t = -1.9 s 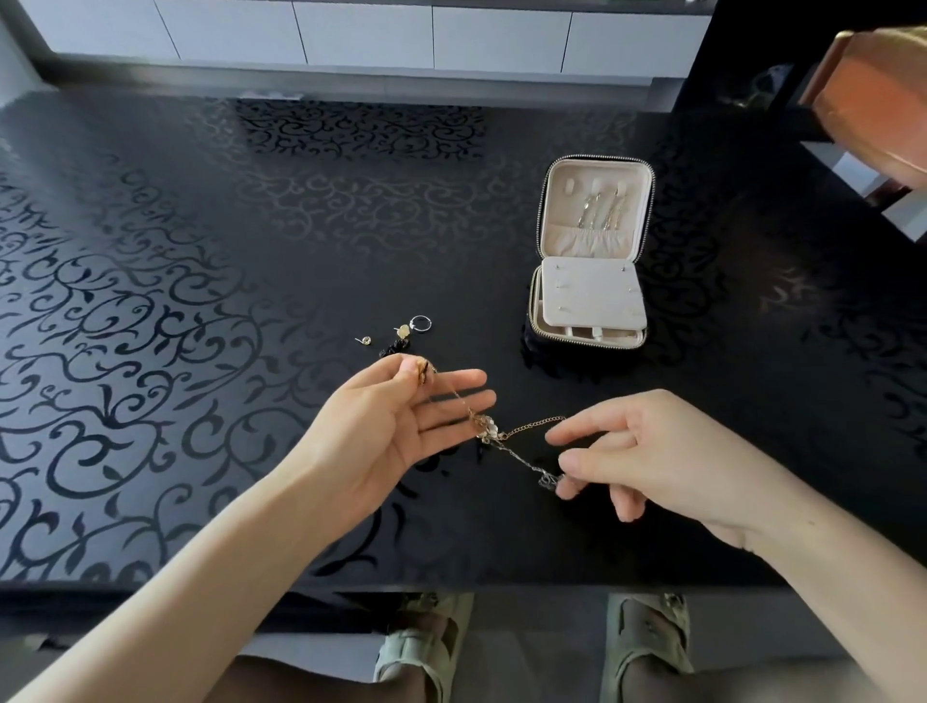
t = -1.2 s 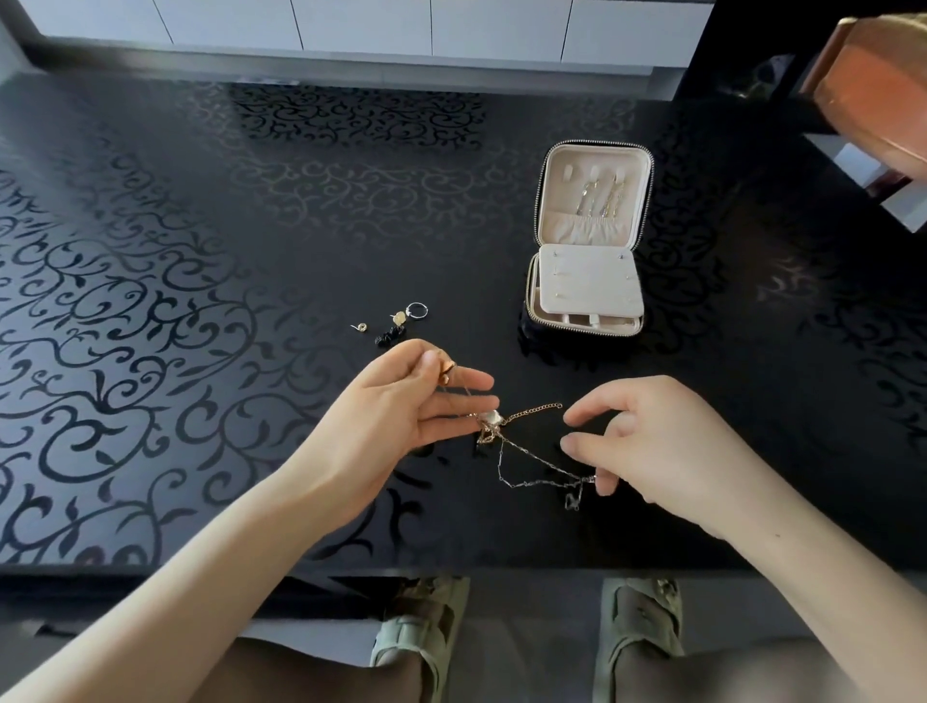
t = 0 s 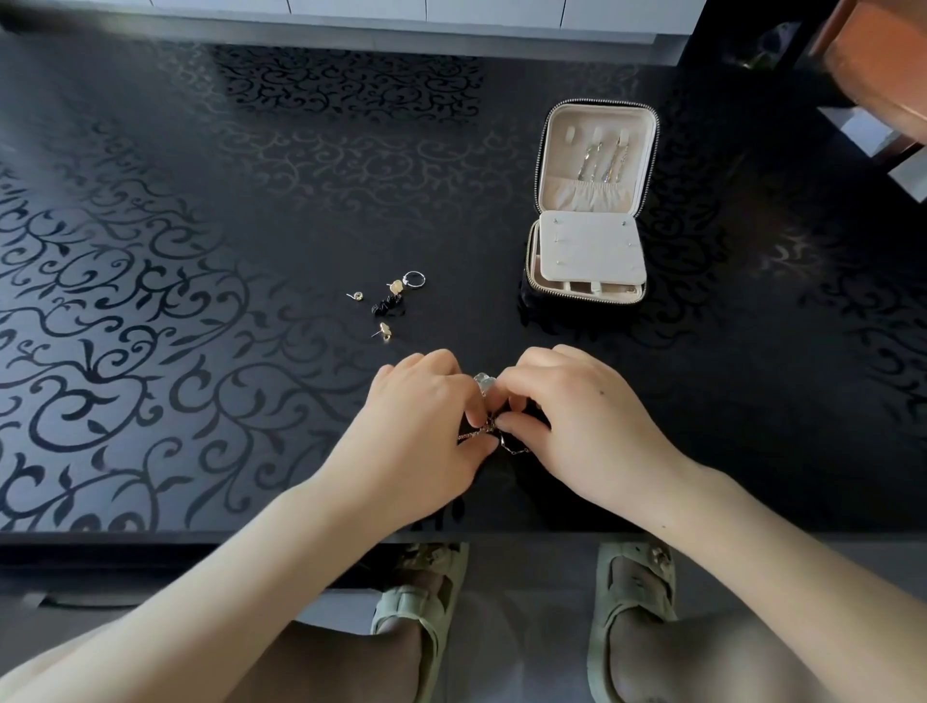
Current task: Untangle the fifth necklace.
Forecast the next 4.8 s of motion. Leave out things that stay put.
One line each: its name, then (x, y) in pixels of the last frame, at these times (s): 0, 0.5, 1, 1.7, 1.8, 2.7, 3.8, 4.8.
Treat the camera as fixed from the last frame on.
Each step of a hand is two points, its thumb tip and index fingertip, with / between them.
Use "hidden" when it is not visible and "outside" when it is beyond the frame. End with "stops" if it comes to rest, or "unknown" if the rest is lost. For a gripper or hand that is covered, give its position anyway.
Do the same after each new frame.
silver necklace with crystal pendant: (492, 420) (490, 417) (486, 409) (494, 417) (497, 418) (491, 428) (493, 408) (480, 403)
gold necklace with swan pendant: (478, 429) (483, 410) (461, 414) (479, 414) (483, 415) (482, 409) (485, 427) (488, 419)
left hand: (503, 427)/(492, 414) (479, 406)/(479, 416) (471, 373)/(475, 386) (480, 364)/(481, 379) (477, 363)/(481, 379) (450, 350)/(458, 374) (458, 380)/(470, 375) (470, 379)/(468, 375)
right hand: (493, 414)/(479, 411) (495, 400)/(495, 411) (488, 386)/(475, 384) (470, 386)/(475, 392) (477, 388)/(476, 392) (468, 408)/(479, 415) (504, 373)/(514, 398) (464, 358)/(455, 372)

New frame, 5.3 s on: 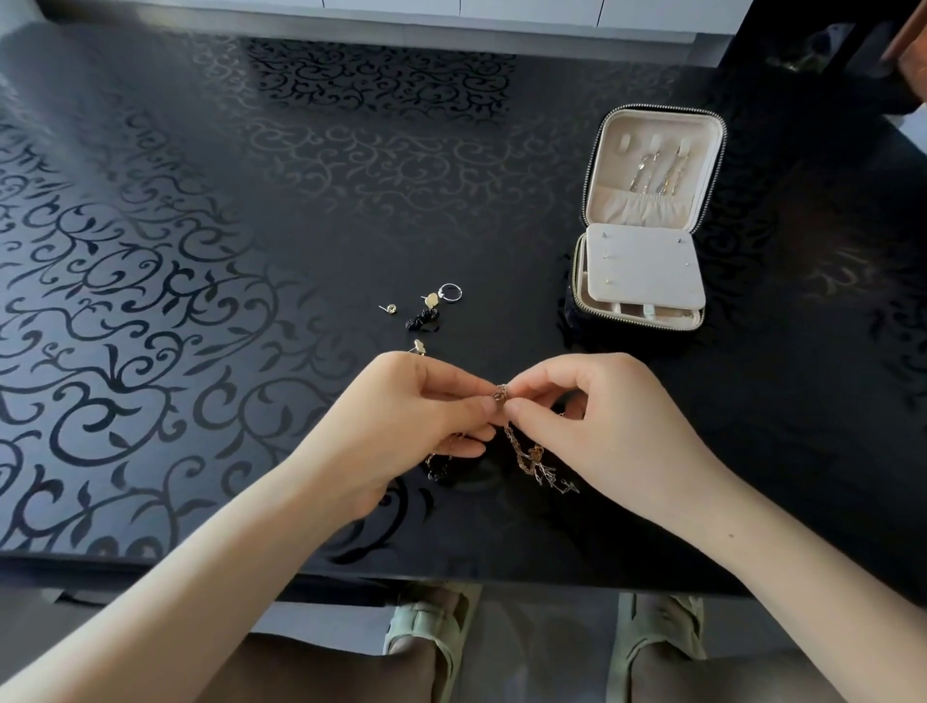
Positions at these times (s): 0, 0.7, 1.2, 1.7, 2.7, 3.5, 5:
silver necklace with crystal pendant: (514, 435) (514, 431) (520, 433) (528, 448) (529, 442) (522, 426) (538, 422)
gold necklace with swan pendant: (530, 458) (531, 457) (532, 449) (531, 459) (533, 453) (535, 449) (554, 446)
left hand: (499, 408)/(510, 403) (495, 403)/(511, 416) (511, 385)/(518, 406) (521, 384)/(514, 408) (531, 387)/(541, 389) (507, 382)/(514, 393) (504, 361)/(514, 375)
right hand: (501, 402)/(490, 404) (511, 412)/(511, 423) (529, 405)/(525, 431) (513, 410)/(512, 415) (523, 400)/(515, 402) (541, 416)/(516, 421) (524, 376)/(530, 423)

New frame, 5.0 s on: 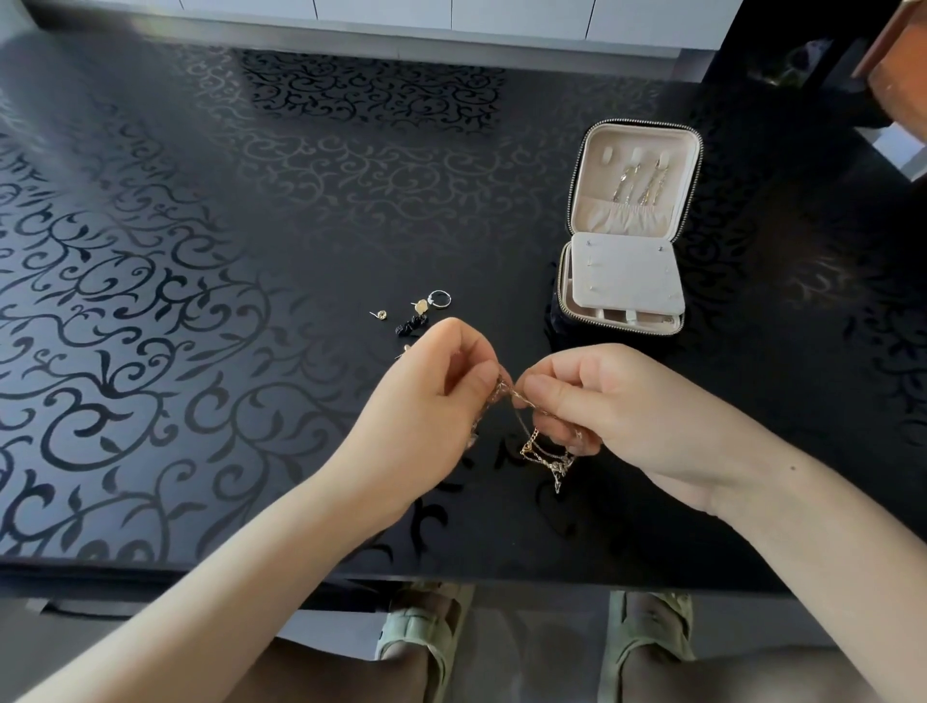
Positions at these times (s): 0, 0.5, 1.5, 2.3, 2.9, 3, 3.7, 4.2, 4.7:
silver necklace with crystal pendant: (523, 423) (512, 406) (493, 444) (533, 444) (513, 436) (513, 442) (528, 415) (496, 435) (508, 429)
gold necklace with swan pendant: (539, 446) (538, 391) (505, 441) (516, 429) (500, 416) (506, 427) (519, 387) (538, 378) (526, 370)
left hand: (491, 364)/(500, 378) (477, 372)/(485, 386) (502, 393)/(502, 406) (498, 425)/(504, 427) (489, 421)/(495, 424) (485, 419)/(490, 421) (474, 421)/(478, 424) (457, 405)/(453, 415) (510, 454)/(509, 447)
right hand: (510, 379)/(515, 424) (563, 394)/(584, 405) (488, 421)/(491, 426) (508, 413)/(504, 426) (521, 408)/(537, 410) (517, 416)/(525, 421) (558, 328)/(554, 326) (593, 320)/(600, 348) (525, 265)/(522, 276)

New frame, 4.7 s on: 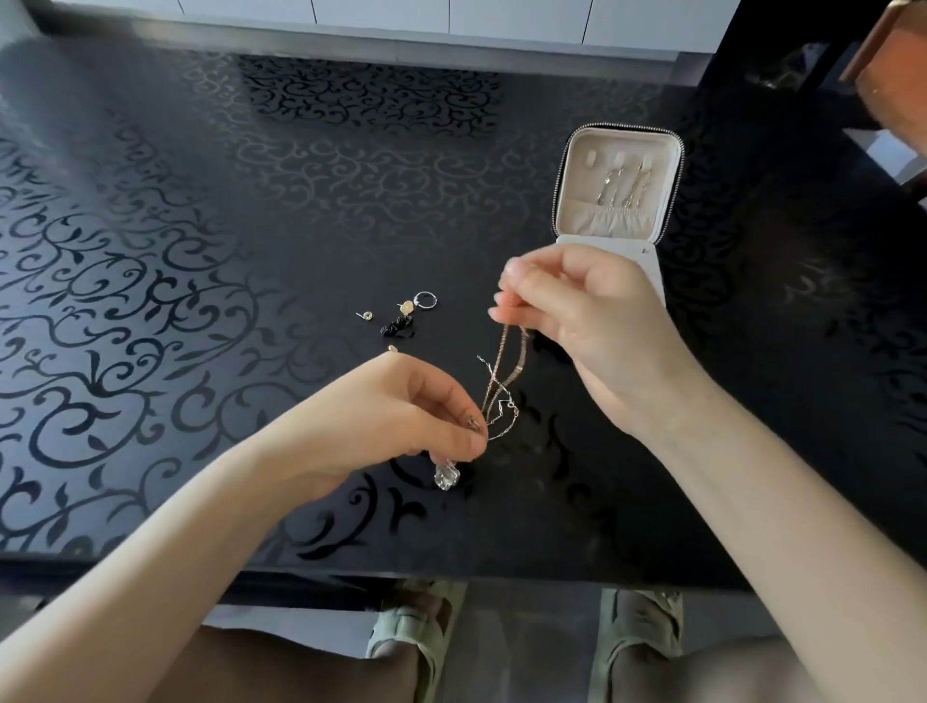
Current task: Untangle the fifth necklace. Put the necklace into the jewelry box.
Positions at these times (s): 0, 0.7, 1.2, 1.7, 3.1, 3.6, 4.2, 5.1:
silver necklace with crystal pendant: (485, 428) (475, 419) (490, 409) (514, 434) (510, 461) (493, 443) (522, 302) (492, 207)
gold necklace with swan pendant: (503, 370) (431, 364) (436, 365) (438, 407) (436, 399) (446, 387) (431, 426) (445, 412)
left hand: (488, 452)/(486, 446) (464, 418)/(481, 412) (464, 378)/(469, 391) (469, 377)/(476, 393) (478, 363)/(486, 381) (458, 360)/(464, 383) (443, 359)/(454, 374) (436, 414)/(491, 328)
right hand: (502, 267)/(499, 278) (462, 410)/(454, 360) (488, 428)/(499, 439) (518, 414)/(541, 457) (465, 412)/(458, 414) (523, 367)/(505, 386) (627, 231)/(618, 252) (566, 38)/(525, 36)

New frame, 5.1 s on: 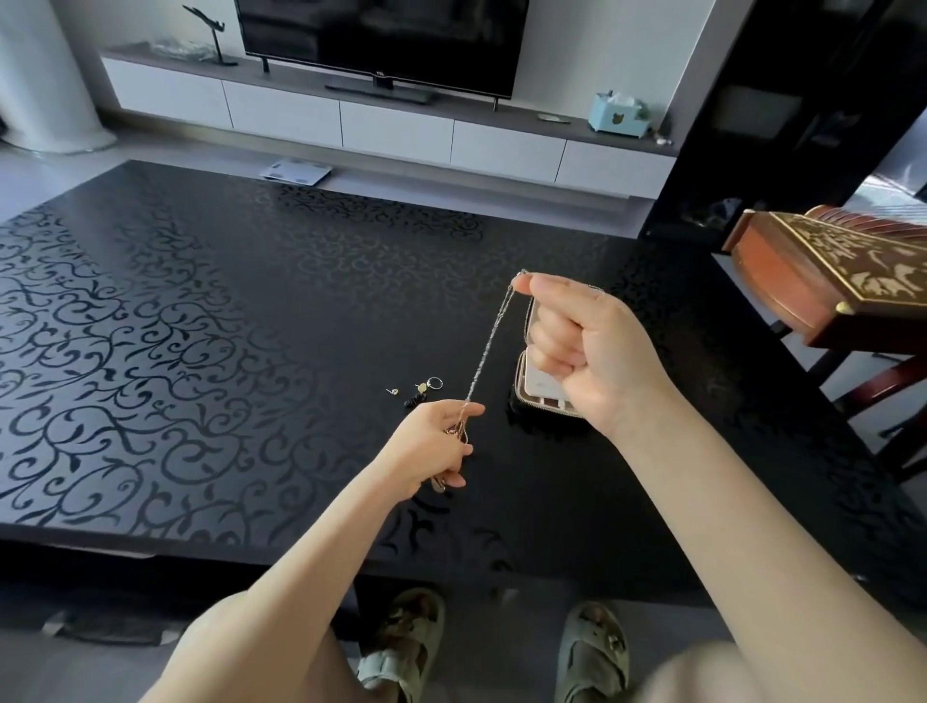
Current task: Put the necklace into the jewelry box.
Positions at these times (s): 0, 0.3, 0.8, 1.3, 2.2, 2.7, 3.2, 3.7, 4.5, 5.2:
silver necklace with crystal pendant: (490, 341) (519, 371) (557, 421) (654, 335) (572, 306) (623, 232) (592, 236) (581, 238) (594, 252) (607, 249)
gold necklace with swan pendant: (446, 461) (458, 434) (446, 441) stops
zippered jewelry box: (540, 380) (540, 380) (540, 380) (540, 380) (540, 380) (540, 380) (540, 380) (558, 355) (561, 350) (569, 350)
left hand: (444, 459)/(482, 405) (459, 439)/(471, 403) (571, 363)/(584, 360) (519, 360)/(521, 360) (630, 260)/(649, 243) (578, 202)/(583, 188) (513, 337)/(530, 334) (517, 350)/(526, 338) (537, 337)/(521, 332) (522, 327)/(534, 326)
right hand: (527, 289)/(510, 291) (539, 318)/(526, 332) (600, 332)/(593, 345) (699, 327)/(695, 341) (616, 278)/(604, 291) (621, 189)/(622, 201) (604, 159)/(602, 165) (600, 163)/(598, 169) (610, 177)/(605, 183) (624, 171)/(619, 177)

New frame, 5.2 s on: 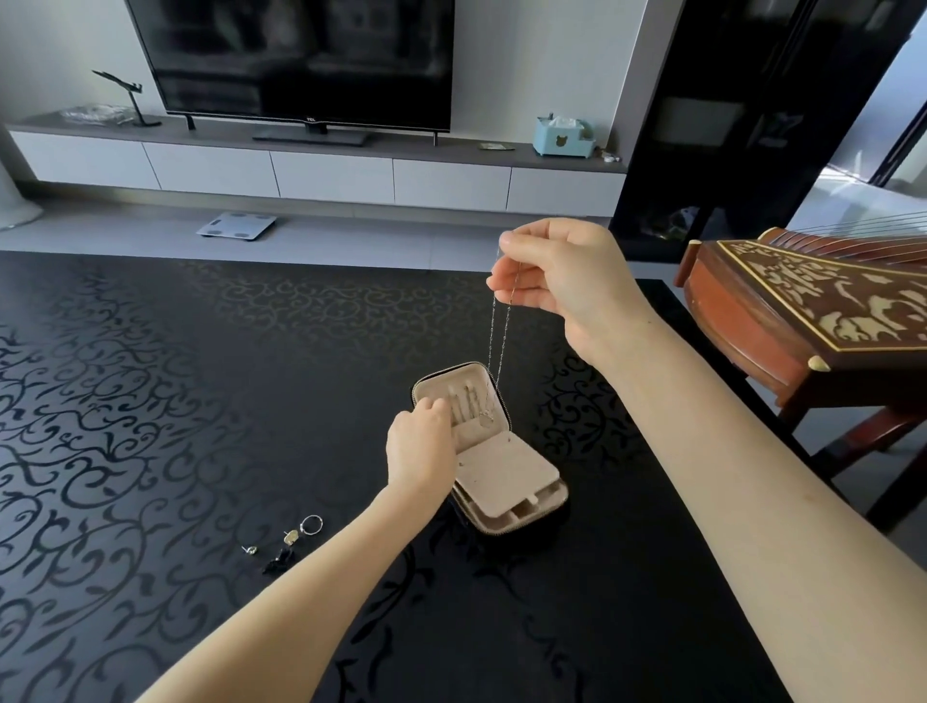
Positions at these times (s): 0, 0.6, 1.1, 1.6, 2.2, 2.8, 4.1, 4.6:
silver necklace with crystal pendant: (497, 345) (484, 343) (474, 343) (467, 369) (470, 407) (472, 406) (467, 413) hidden
zippered jewelry box: (490, 452) (496, 468) (498, 469) (498, 469) (497, 478) stops
left hand: (427, 430)/(443, 425) (443, 447)/(462, 449) (459, 446)/(465, 452) (440, 455)/(459, 455) (431, 444)/(457, 437) (463, 389)/(467, 370) stops
right hand: (502, 243)/(498, 251) (490, 242)/(487, 250) (482, 252)/(477, 259) (472, 313)/(466, 319) (473, 382)/(473, 384) (477, 378)/(486, 386) (484, 436)/(471, 426) (471, 439)/(462, 417)

